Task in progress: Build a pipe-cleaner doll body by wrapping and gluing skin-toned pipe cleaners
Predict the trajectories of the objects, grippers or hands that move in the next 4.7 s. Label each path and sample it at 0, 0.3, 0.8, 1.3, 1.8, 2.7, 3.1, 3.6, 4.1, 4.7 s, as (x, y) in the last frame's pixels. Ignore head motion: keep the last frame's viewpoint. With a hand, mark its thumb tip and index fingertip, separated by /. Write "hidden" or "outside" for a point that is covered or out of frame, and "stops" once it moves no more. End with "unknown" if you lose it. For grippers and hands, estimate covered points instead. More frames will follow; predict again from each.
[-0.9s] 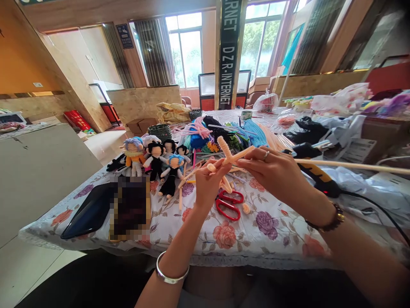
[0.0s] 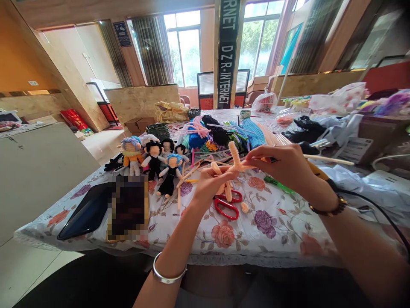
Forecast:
peach pipe-cleaner doll body: (235, 170) (229, 164) (225, 164) (232, 166) (233, 168) (230, 166) (230, 167) (229, 165) (233, 169) (228, 165)
long peach pipe cleaner: (309, 157) (322, 141) (297, 175) (301, 173) (278, 155) (296, 167) (297, 167) (269, 153) stops
left hand: (238, 172)/(238, 171) (234, 167)/(233, 167) (229, 167)/(225, 167) (228, 170)/(231, 165) (232, 171)/(233, 166) (235, 171)/(225, 160) (236, 169)/(234, 161) (232, 166)/(231, 160) (237, 170)/(235, 164) (231, 166)/(231, 162)
right hand: (248, 158)/(249, 162) (247, 162)/(245, 167) (235, 166)/(238, 169) (241, 163)/(241, 168) (242, 163)/(236, 163) (241, 166)/(242, 170) (240, 166)/(236, 170) (237, 164)/(233, 167) (239, 169)/(238, 177) (235, 164)/(234, 168)

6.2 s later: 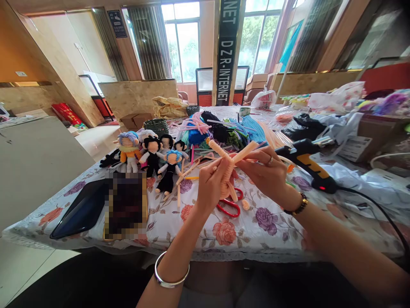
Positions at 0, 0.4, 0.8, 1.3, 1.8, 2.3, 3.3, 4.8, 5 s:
peach pipe-cleaner doll body: (230, 164) (229, 166) (228, 166) (228, 166) (232, 170) (234, 171) (246, 183) (235, 173) (229, 168)
long peach pipe cleaner: (282, 157) (281, 158) (281, 158) (283, 157) (292, 157) (294, 155) (310, 145) (295, 157) (295, 159)
left hand: (229, 158)/(236, 170) (228, 161)/(234, 175) (227, 163)/(233, 176) (229, 165)/(233, 158) (235, 169)/(232, 181) (235, 166)/(239, 183) (255, 175)/(251, 197) (243, 171)/(237, 187) (234, 163)/(234, 178)
right hand: (239, 163)/(236, 166) (238, 166)/(233, 168) (236, 166)/(232, 168) (240, 167)/(230, 167) (244, 170)/(235, 170) (245, 166)/(241, 170) (256, 178)/(255, 180) (237, 171)/(239, 172) (235, 168)/(235, 171)

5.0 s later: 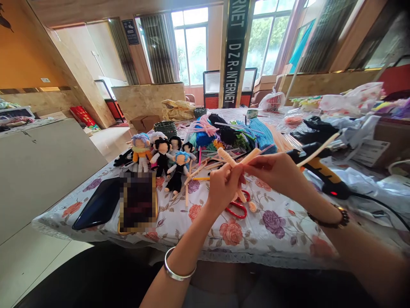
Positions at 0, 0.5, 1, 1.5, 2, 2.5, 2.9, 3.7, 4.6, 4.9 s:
peach pipe-cleaner doll body: (236, 169) (234, 167) (235, 168) (239, 172) (239, 172) (239, 172) (248, 178) (242, 171) (236, 169) (237, 169)
long peach pipe cleaner: (304, 162) (321, 162) (307, 149) (301, 147) (304, 146) (305, 145) (320, 150) (318, 165) (332, 159) (329, 158)
left hand: (242, 164)/(241, 179) (239, 161)/(239, 175) (237, 159)/(241, 172) (246, 166)/(244, 179) (245, 163)/(247, 176) (244, 163)/(245, 176) (252, 174)/(249, 189) (247, 168)/(245, 177) (244, 165)/(241, 173) (241, 162)/(242, 173)
right hand: (243, 169)/(243, 173) (251, 167)/(241, 175) (250, 162)/(245, 170) (251, 164)/(245, 172) (251, 160)/(250, 166) (251, 160)/(247, 167) (258, 168)/(257, 172) (252, 164)/(248, 164) (254, 166)/(247, 174) (253, 166)/(249, 172)

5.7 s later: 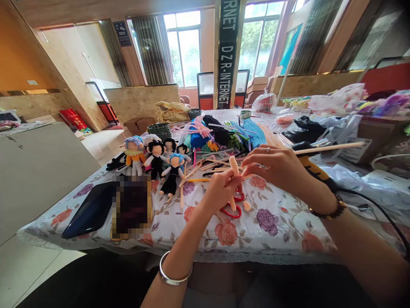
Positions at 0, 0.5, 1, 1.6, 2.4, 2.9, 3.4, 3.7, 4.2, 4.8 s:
peach pipe-cleaner doll body: (236, 178) (240, 181) (231, 171) (225, 168) (229, 173) (236, 177) (228, 171) (225, 169) (226, 169) (228, 171)
long peach pipe cleaner: (305, 151) (299, 144) (301, 153) (302, 163) (310, 156) (314, 151) (304, 165) (298, 169) (296, 168) (303, 154)
left hand: (244, 176)/(240, 186) (248, 174)/(244, 184) (237, 166)/(237, 171) (231, 162)/(231, 164) (238, 169)/(237, 173) (245, 175)/(244, 180) (235, 165)/(234, 169) (230, 162)/(231, 160) (231, 162)/(232, 165) (235, 165)/(235, 173)

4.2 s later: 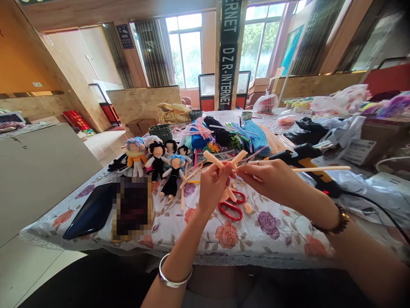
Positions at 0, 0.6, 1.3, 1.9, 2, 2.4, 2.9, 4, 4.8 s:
peach pipe-cleaner doll body: (227, 171) (229, 173) (239, 181) (241, 182) (240, 182) (233, 174) (225, 170) (235, 174) (226, 169)
long peach pipe cleaner: (299, 170) (306, 157) (301, 147) (300, 144) (300, 145) (310, 167) (300, 179) (302, 149) (288, 164)
left hand: (232, 164)/(233, 167) (236, 167)/(236, 175) (250, 180)/(244, 190) (253, 179)/(250, 182) (252, 178)/(249, 182) (239, 171)/(240, 171) (230, 164)/(232, 163) (242, 174)/(245, 175) (234, 164)/(232, 163)
right hand: (241, 173)/(240, 177) (247, 167)/(241, 171) (250, 167)/(249, 173) (258, 167)/(254, 174) (259, 165)/(252, 173) (245, 170)/(245, 174) (241, 170)/(240, 178) (249, 163)/(248, 167) (240, 166)/(240, 172)

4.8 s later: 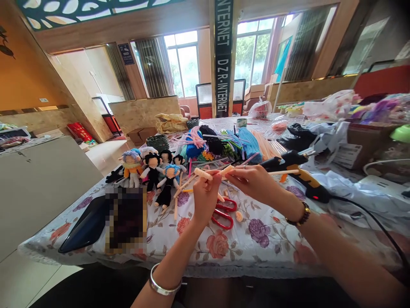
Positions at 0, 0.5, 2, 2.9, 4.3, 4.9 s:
peach pipe-cleaner doll body: (215, 180) (217, 187) (220, 187) (211, 180) (216, 192) (211, 182)
long peach pipe cleaner: (272, 173) (273, 172) (274, 161) (262, 171) (263, 166) (265, 175)
left hand: (221, 175)/(221, 173) (225, 186)/(226, 179) (228, 184)/(227, 182) (217, 175)/(220, 170) (226, 189)/(228, 186) (217, 177)/(218, 172)
right hand: (227, 176)/(230, 181) (230, 182)/(224, 177) (239, 178)/(231, 178) (227, 181)/(222, 177) (233, 175)/(227, 180) (227, 182)/(223, 180)

